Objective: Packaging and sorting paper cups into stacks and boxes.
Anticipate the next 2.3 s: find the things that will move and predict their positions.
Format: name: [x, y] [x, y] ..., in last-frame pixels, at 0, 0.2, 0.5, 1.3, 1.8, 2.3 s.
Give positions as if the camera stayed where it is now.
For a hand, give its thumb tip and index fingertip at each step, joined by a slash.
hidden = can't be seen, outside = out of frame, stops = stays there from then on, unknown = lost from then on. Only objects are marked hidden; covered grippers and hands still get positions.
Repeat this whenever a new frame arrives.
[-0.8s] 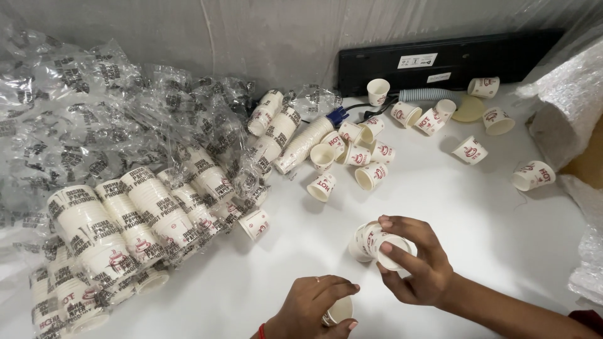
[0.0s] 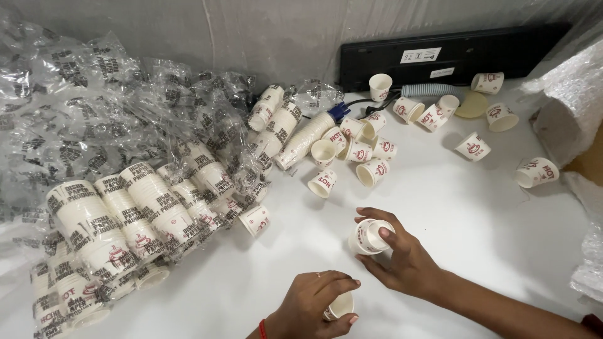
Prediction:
white paper cup with red print: [340, 304] [340, 304] [338, 298] [346, 292] [355, 300] [380, 215]
white paper cup: hidden hidden hidden [327, 304] [329, 303] [280, 233]
left hand: [356, 320]/[354, 286] [353, 319]/[353, 285] [352, 313]/[348, 278] [350, 316]/[345, 264] [353, 326]/[345, 272] [296, 234]/[287, 213]
right hand: [358, 256]/[378, 228] [356, 256]/[381, 230] [364, 295]/[381, 285] [358, 303]/[345, 310] [356, 310]/[360, 307] [377, 231]/[375, 200]

